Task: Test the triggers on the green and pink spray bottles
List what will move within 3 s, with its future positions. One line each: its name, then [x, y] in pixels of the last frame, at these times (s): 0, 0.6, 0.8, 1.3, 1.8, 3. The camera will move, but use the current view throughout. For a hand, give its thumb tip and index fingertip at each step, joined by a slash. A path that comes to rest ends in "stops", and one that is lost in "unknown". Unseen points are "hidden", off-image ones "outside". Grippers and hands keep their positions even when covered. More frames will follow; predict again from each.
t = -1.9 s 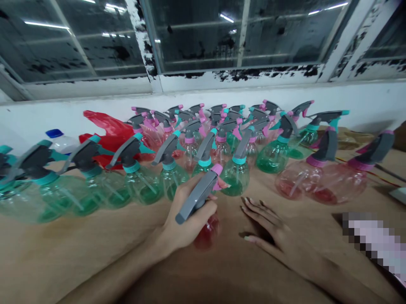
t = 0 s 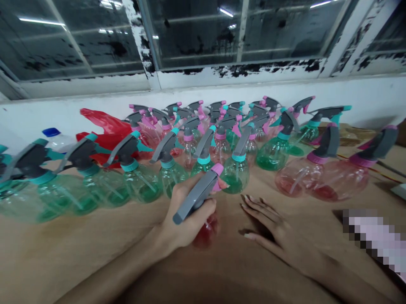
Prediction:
pink spray bottle with grey trigger head: [205, 209] [205, 209] [205, 209] [228, 211] [304, 202] [276, 162]
right hand: [251, 235]/[244, 205] [251, 235]/[244, 205] [251, 235]/[244, 205] [253, 261]/[245, 210] [289, 235]/[285, 201] [279, 179]/[281, 159]

